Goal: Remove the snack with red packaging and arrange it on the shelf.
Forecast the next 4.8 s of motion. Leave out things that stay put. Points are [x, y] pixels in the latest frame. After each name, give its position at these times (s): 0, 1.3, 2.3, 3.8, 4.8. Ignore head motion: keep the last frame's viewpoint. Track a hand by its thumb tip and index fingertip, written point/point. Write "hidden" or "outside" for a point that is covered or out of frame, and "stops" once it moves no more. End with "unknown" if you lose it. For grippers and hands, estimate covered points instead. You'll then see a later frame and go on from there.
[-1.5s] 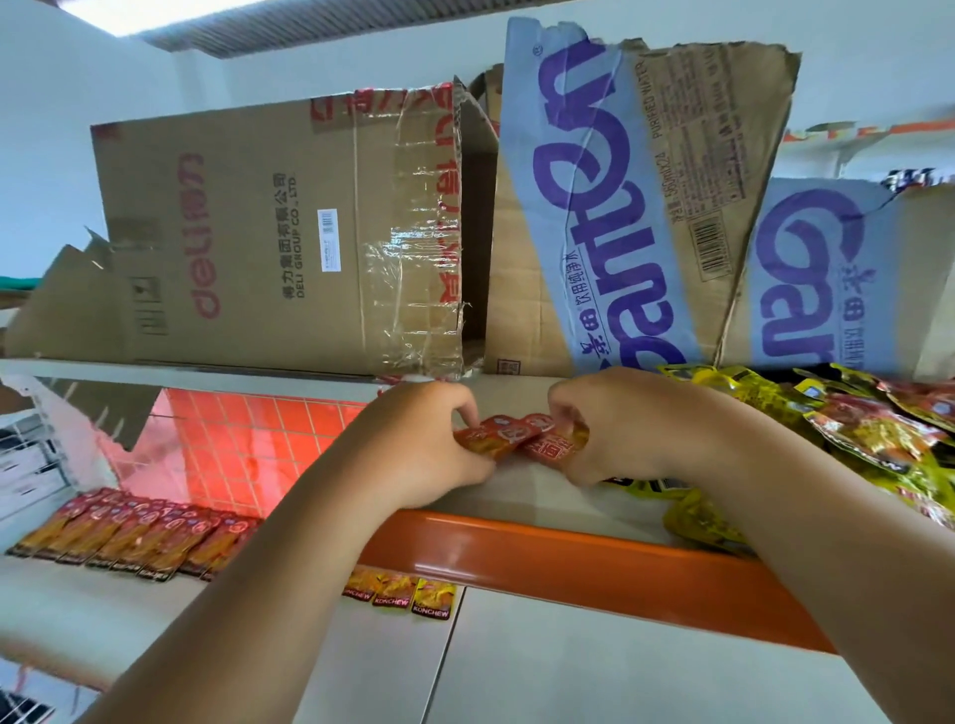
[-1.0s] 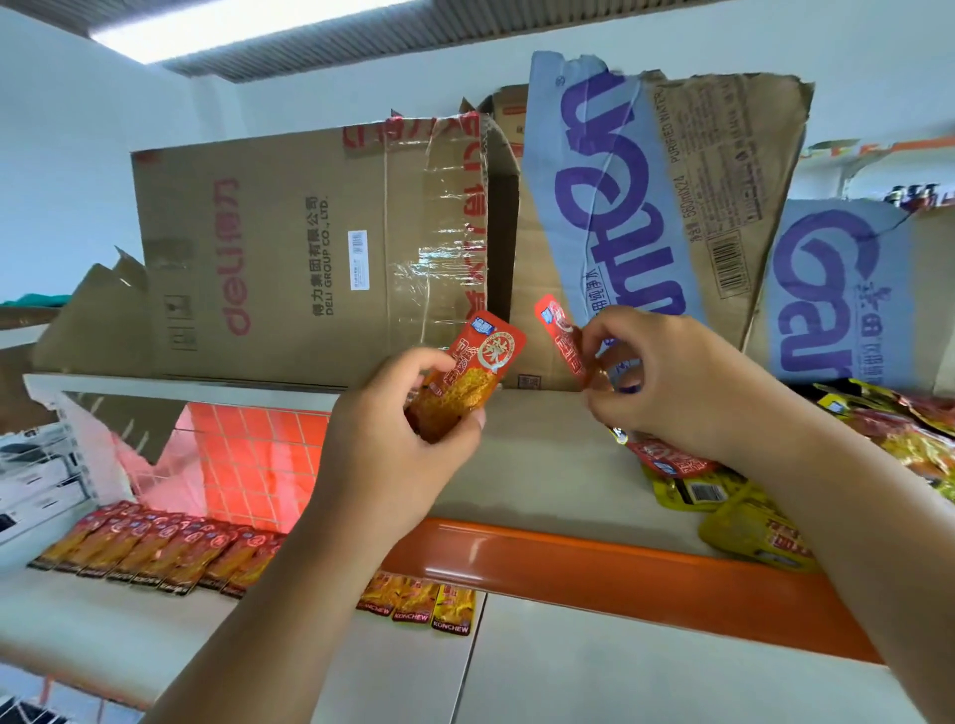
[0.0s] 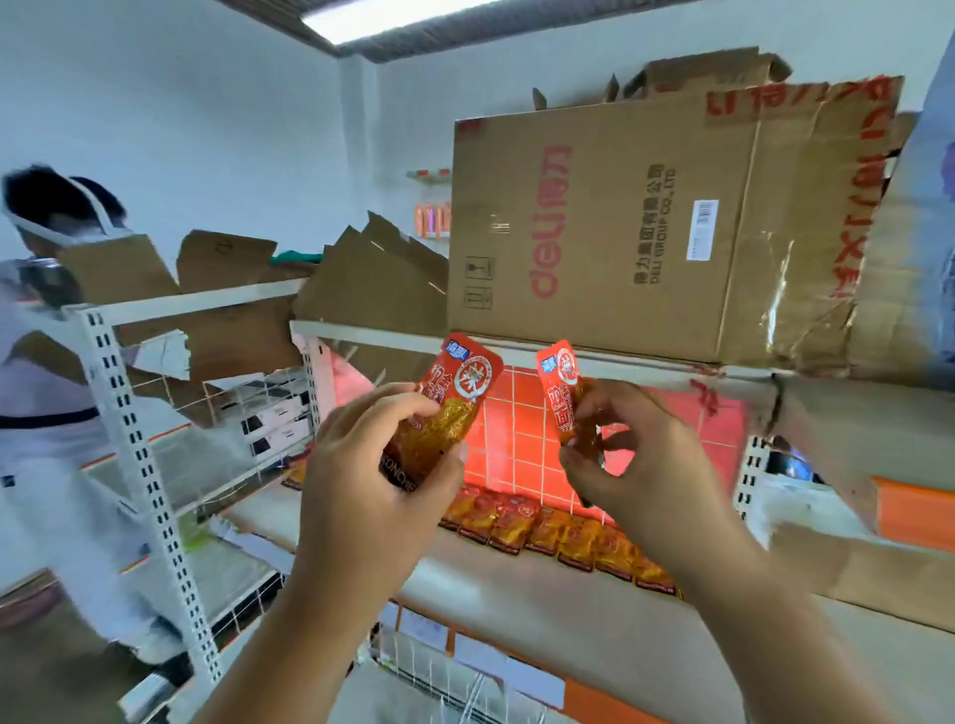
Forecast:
red snack packet: [443, 411] [446, 491] [454, 514] [441, 487] hidden
red snack packet: [567, 396] [484, 490] [473, 506] [459, 498] hidden
left hand: [451, 444]/[434, 410] [456, 503]/[446, 484] [457, 526]/[457, 509] [450, 485]/[456, 467] [523, 328]/[546, 310]
right hand: [567, 458]/[575, 428] [472, 507]/[490, 499] [459, 517]/[478, 507] [456, 474]/[466, 463] [561, 332]/[576, 310]

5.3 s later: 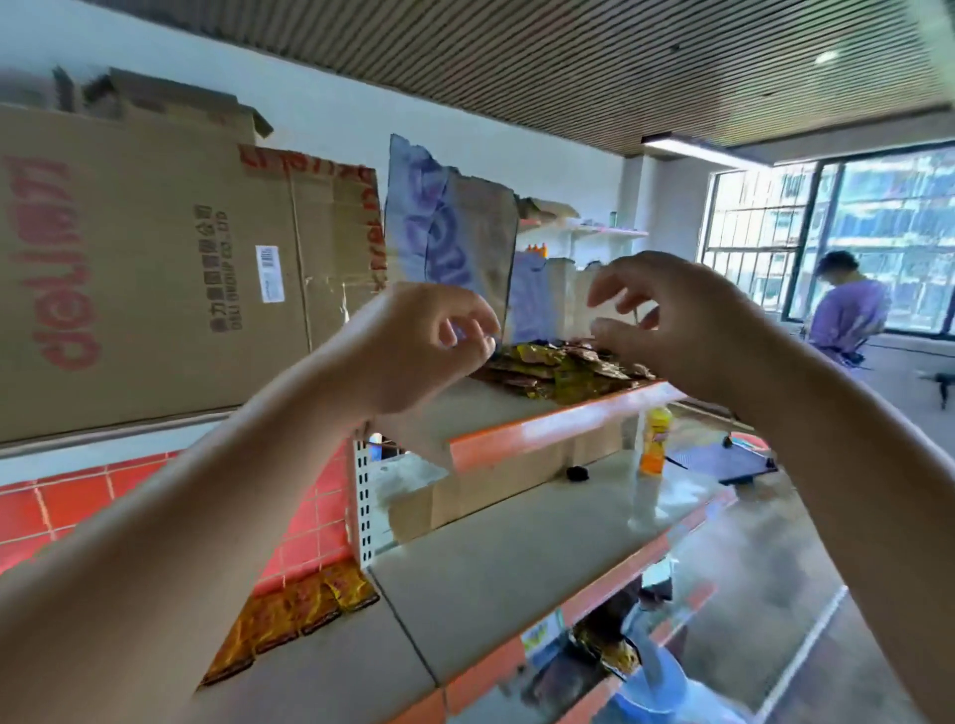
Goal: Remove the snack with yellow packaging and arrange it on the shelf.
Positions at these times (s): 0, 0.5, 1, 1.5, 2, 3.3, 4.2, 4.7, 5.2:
yellow snack packet: hidden hidden hidden hidden hidden [490, 382] [500, 362] [481, 318] [352, 376]
yellow snack packet: hidden hidden [543, 355] [543, 355] [538, 350] [548, 359] [540, 324] [537, 298] [421, 358]
left hand: [485, 339]/[497, 337] [541, 336]/[542, 340] [537, 323]/[538, 327] [540, 351]/[518, 354] [509, 346]/[514, 338] [497, 358]/[486, 363] [511, 372]/[498, 348] [486, 342]/[482, 309] [367, 398]/[353, 360]
right hand: [588, 325]/[587, 306] [639, 329]/[637, 318] [588, 316]/[586, 310] [543, 337]/[535, 336] [529, 336]/[510, 326] [541, 344]/[544, 343] [537, 341]/[531, 322] [530, 314]/[527, 295] [401, 373]/[405, 351]

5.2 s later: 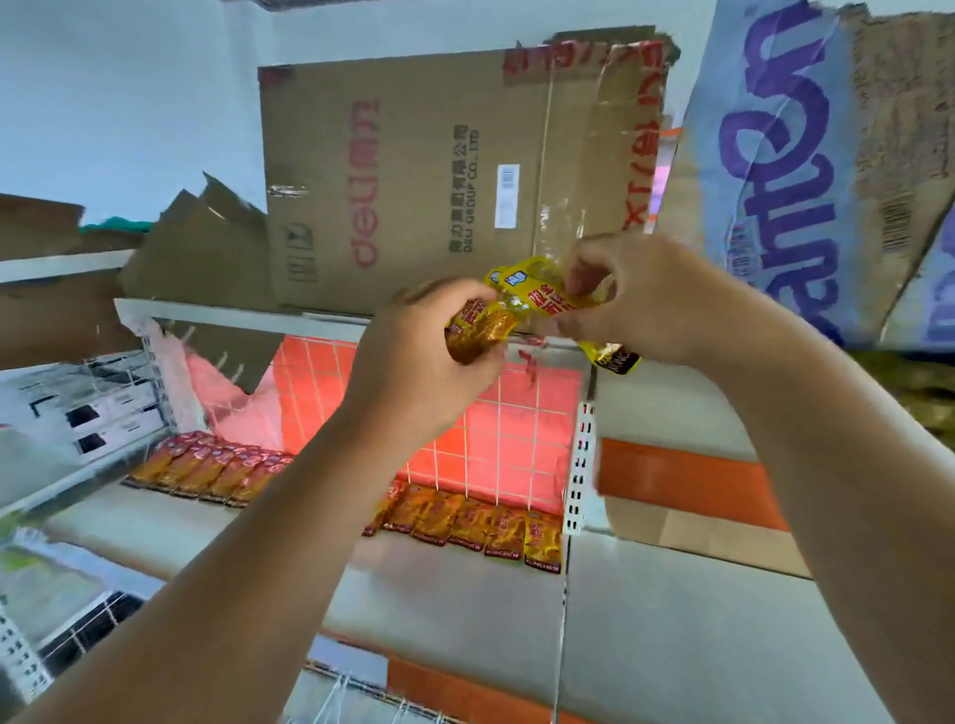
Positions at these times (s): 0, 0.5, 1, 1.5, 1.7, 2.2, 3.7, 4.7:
yellow snack packet: [486, 316] [346, 402] [388, 475] [406, 501] [411, 506] stops
yellow snack packet: [575, 313] [385, 402] [430, 485] [436, 533] [438, 536] [436, 526] [427, 516] [422, 512]
left hand: [498, 347]/[494, 297] [353, 424]/[348, 388] [395, 494]/[392, 466] [411, 521]/[416, 505] [418, 518]/[420, 503] [419, 520]/[418, 506] [405, 522]/[411, 518] [404, 531]/[413, 510]
right hand: [542, 327]/[570, 301] [376, 400]/[417, 398] [414, 481]/[444, 472] [421, 525]/[447, 521] [424, 525]/[450, 523] [422, 518]/[451, 517] [424, 512]/[447, 506] [416, 518]/[439, 494]

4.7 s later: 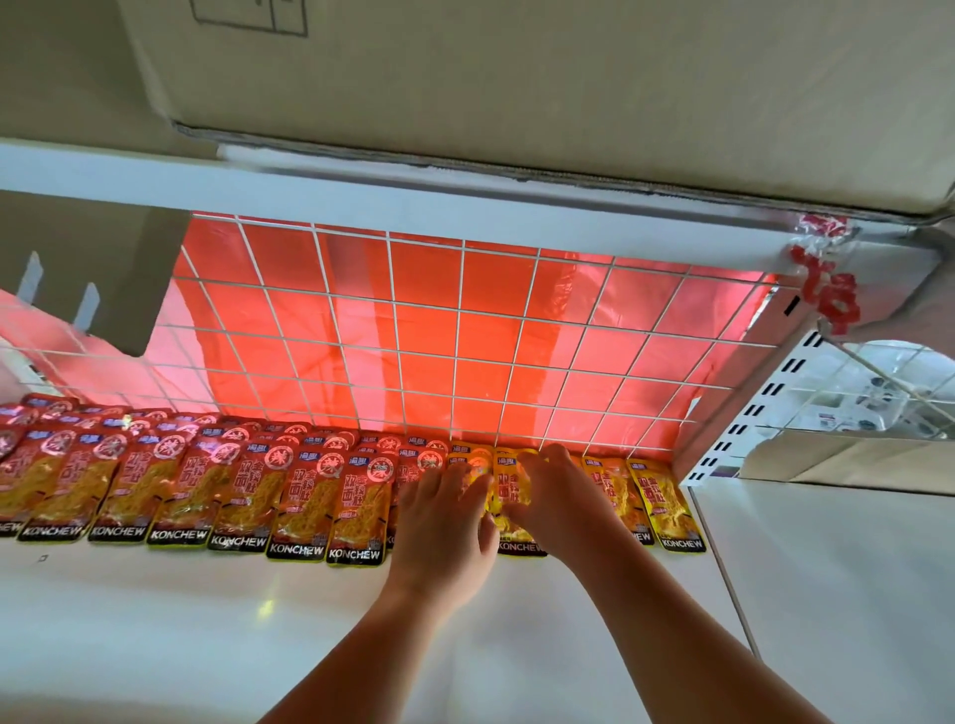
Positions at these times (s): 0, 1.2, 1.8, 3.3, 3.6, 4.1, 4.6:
yellow snack packet: [516, 503] [504, 492] [503, 495] [422, 544] hidden hidden hidden
left hand: [482, 524]/[482, 489] [487, 518]/[462, 467] [458, 542]/[460, 483] [529, 367]/[555, 298] outside unknown
right hand: [499, 504]/[516, 459] [477, 517]/[495, 474] [477, 515]/[497, 478] [546, 359]/[560, 283] outside unknown

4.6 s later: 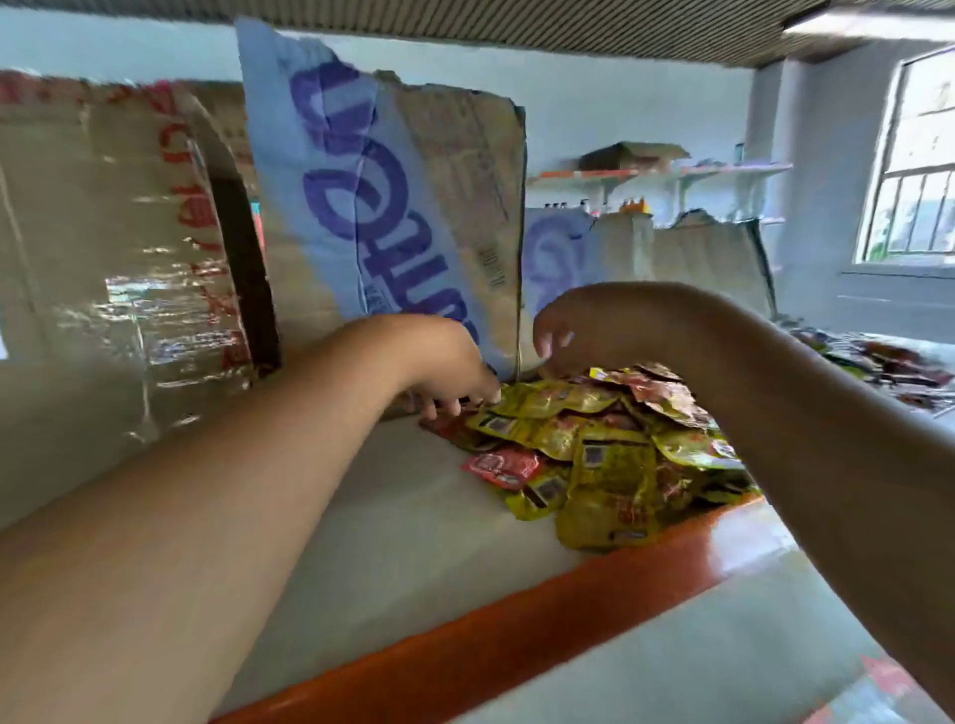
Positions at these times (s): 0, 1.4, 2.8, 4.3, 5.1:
yellow snack packet: hidden [465, 445] [366, 382] hidden outside
yellow snack packet: hidden [523, 415] [450, 340] hidden outside
left hand: [497, 392]/[475, 405] [465, 416]/[456, 424] [373, 431]/[367, 369] unknown
right hand: [539, 373]/[540, 358] [513, 379]/[499, 390] [456, 374]/[432, 332] unknown

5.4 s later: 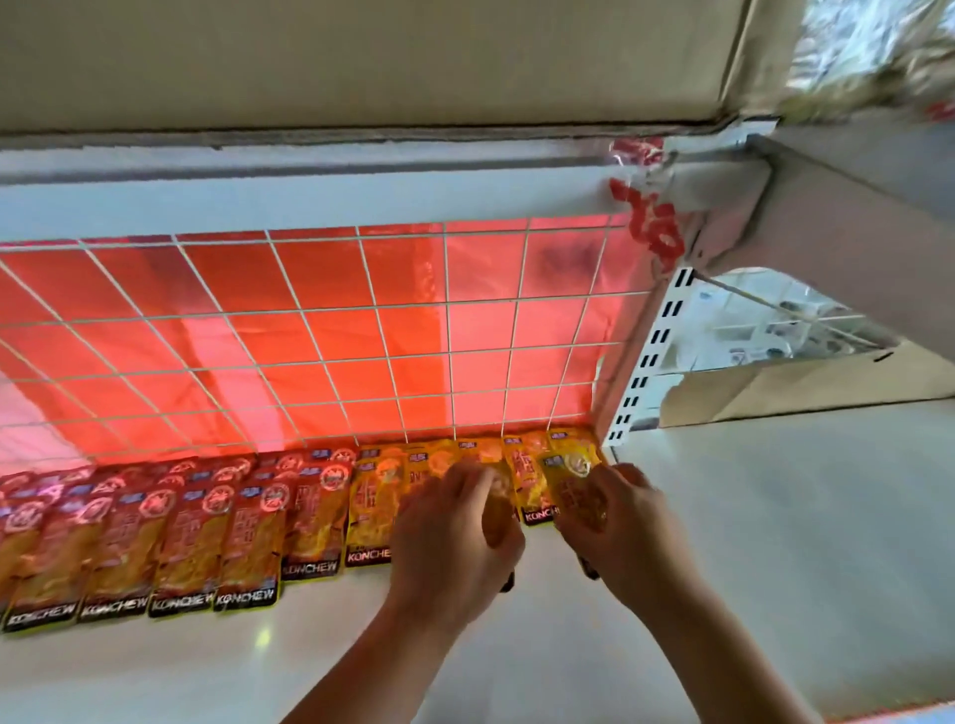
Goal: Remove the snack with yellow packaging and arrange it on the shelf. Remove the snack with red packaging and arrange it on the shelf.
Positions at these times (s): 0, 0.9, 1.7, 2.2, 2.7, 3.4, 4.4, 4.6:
yellow snack packet: [497, 511] [508, 487] [496, 490] [492, 499] hidden hidden hidden hidden
yellow snack packet: [576, 500] [555, 485] [537, 487] [537, 510] [537, 510] hidden hidden hidden
left hand: [514, 520]/[499, 488] [516, 482]/[499, 458] [504, 516]/[497, 478] [501, 472]/[505, 421] [686, 262]/[786, 87] outside outside outside
right hand: [554, 517]/[575, 490] [533, 495]/[562, 481] [519, 488]/[541, 473] [512, 449]/[521, 413] [730, 235]/[750, 110] unknown

